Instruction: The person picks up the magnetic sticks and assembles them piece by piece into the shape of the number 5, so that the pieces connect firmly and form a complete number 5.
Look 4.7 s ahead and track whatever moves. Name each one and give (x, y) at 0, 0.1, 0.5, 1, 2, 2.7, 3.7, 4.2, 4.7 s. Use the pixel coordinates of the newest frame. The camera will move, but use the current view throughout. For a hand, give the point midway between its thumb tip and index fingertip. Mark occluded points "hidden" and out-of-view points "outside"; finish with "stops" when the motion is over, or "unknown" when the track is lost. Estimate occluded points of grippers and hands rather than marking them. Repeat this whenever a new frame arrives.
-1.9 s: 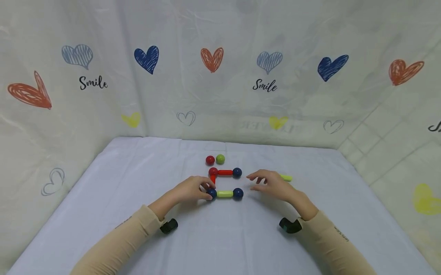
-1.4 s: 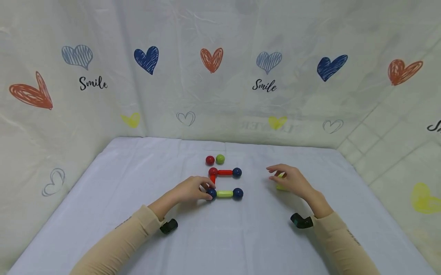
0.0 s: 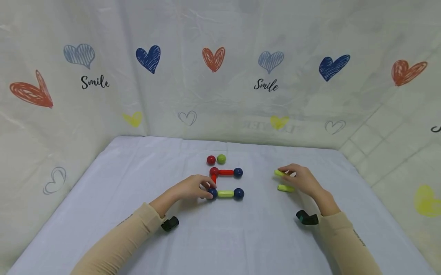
lime green magnetic stick: (283, 175) (281, 175) (271, 182) (258, 195) (247, 205) (243, 204) stops
left hand: (220, 194) (220, 194) (220, 193) (220, 194) (221, 190) (221, 190) (215, 171) (215, 157) (218, 159)
right hand: (287, 175) (285, 174) (275, 182) (263, 196) (252, 201) (252, 200) (247, 195) stops

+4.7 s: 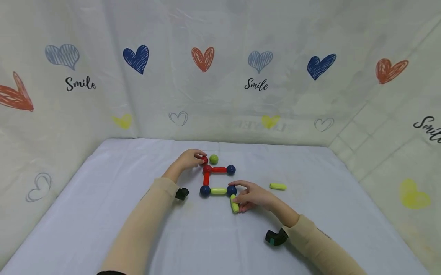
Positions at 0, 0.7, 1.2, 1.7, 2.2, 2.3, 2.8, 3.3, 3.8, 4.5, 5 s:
red magnetic ball: (204, 160) (200, 161) (200, 169) (207, 184) (214, 203) (217, 207) (227, 219) (233, 217) stops
left hand: (210, 159) (207, 160) (208, 171) (215, 186) (222, 203) (224, 208) (234, 215) (238, 212) (239, 212) (235, 209) (212, 186)

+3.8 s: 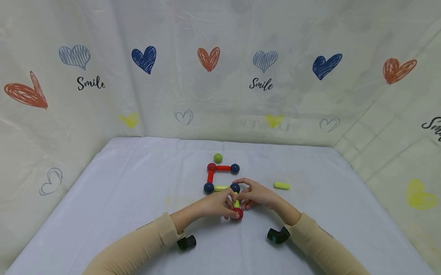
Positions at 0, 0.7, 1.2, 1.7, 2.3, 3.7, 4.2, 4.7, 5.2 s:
lime green magnetic stick: (282, 186) (282, 186) (282, 186) (282, 186) hidden (249, 186) (226, 204) (222, 214) (222, 216)
left hand: (243, 210) (238, 208) (216, 184) stops
right hand: (240, 191) (240, 192) (239, 192) (240, 191) (272, 181) (254, 189) (231, 206) (226, 215) (228, 218)

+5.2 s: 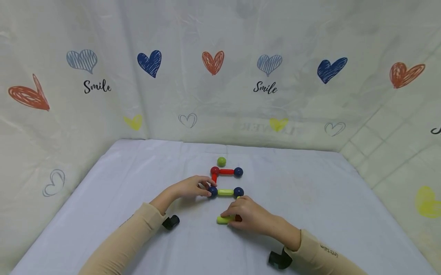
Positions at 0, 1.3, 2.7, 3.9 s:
lime green magnetic ball: (221, 162) (221, 162) (218, 158) (201, 203)
left hand: (219, 191) (223, 157) (225, 159) (209, 204)
right hand: (231, 222) (244, 218) stops

